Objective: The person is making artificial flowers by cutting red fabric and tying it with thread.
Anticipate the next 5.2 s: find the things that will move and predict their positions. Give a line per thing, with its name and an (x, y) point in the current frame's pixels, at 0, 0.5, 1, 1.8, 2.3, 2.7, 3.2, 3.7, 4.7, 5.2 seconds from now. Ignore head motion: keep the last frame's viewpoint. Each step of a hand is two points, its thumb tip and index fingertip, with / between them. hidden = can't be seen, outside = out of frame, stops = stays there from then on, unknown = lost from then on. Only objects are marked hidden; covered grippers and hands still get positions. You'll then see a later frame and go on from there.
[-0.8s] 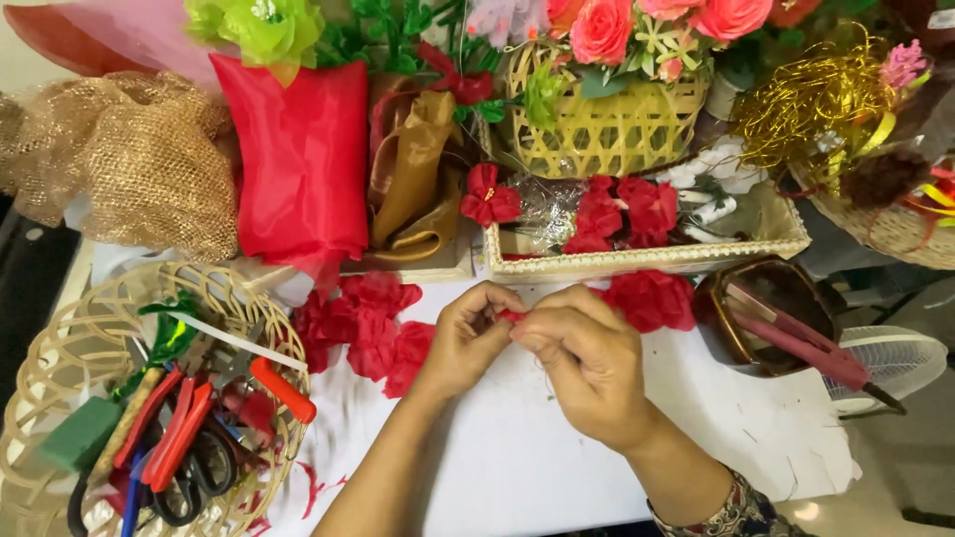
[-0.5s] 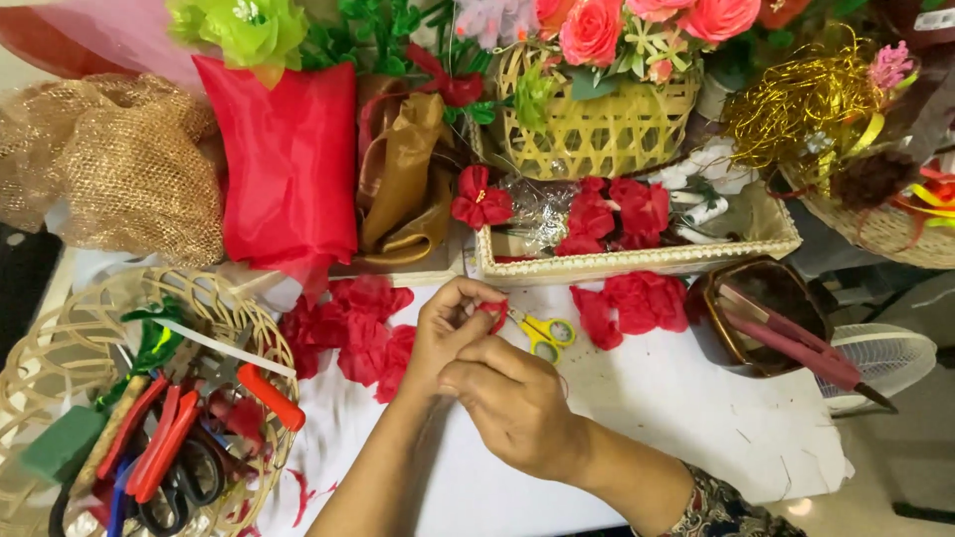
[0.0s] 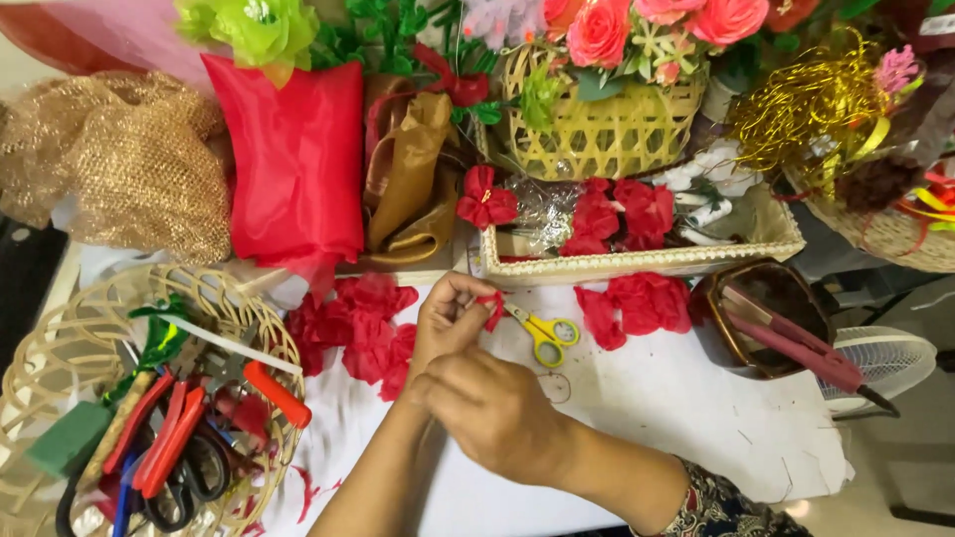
small folded red fabric petal: (492, 309) (470, 300) (490, 313) (497, 319) (499, 321) (498, 320) (499, 323) (496, 320) (504, 326) (486, 306)
needle with red thread: (558, 388) (512, 409) (502, 400) (503, 398) (502, 397) (502, 398) (503, 399) (502, 404) (523, 419) hidden
left hand: (488, 305)/(487, 295) (471, 293)/(463, 284) (491, 306)/(487, 293) (497, 309)/(498, 297) (501, 313)/(502, 299) (502, 311)/(505, 298) (503, 316)/(504, 302) (498, 312)/(498, 299) (507, 315)/(509, 309) (485, 295)/(489, 287)
right hand: (431, 397)/(416, 394) (537, 358)/(521, 351) (530, 310)/(526, 301) (529, 315)/(517, 302) (529, 311)/(518, 302) (529, 312)/(518, 303) (522, 315)/(521, 309) (524, 313)/(536, 289) (635, 349)/(633, 345) unknown

